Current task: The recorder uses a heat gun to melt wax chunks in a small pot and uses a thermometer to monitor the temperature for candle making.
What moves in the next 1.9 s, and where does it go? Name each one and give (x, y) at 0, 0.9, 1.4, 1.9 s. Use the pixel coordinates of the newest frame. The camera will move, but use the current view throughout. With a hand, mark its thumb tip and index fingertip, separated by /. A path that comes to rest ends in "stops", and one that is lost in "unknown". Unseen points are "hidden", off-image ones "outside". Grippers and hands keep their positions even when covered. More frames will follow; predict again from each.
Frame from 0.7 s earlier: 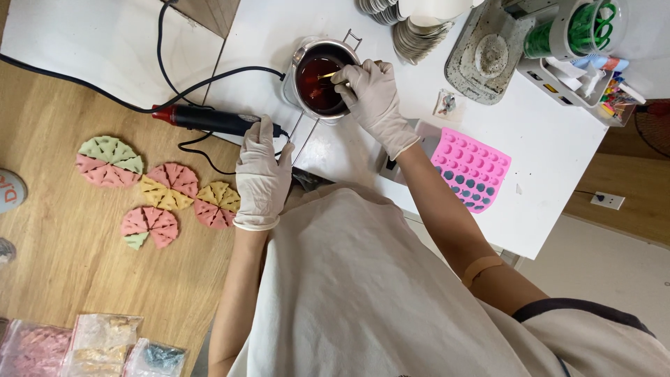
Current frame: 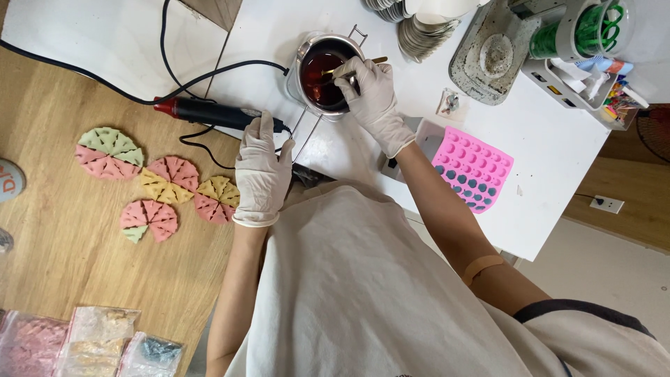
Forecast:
right hand: (336, 84)/(339, 76) (342, 86)/(343, 78) (366, 74)/(370, 65) (355, 83)/(357, 75)

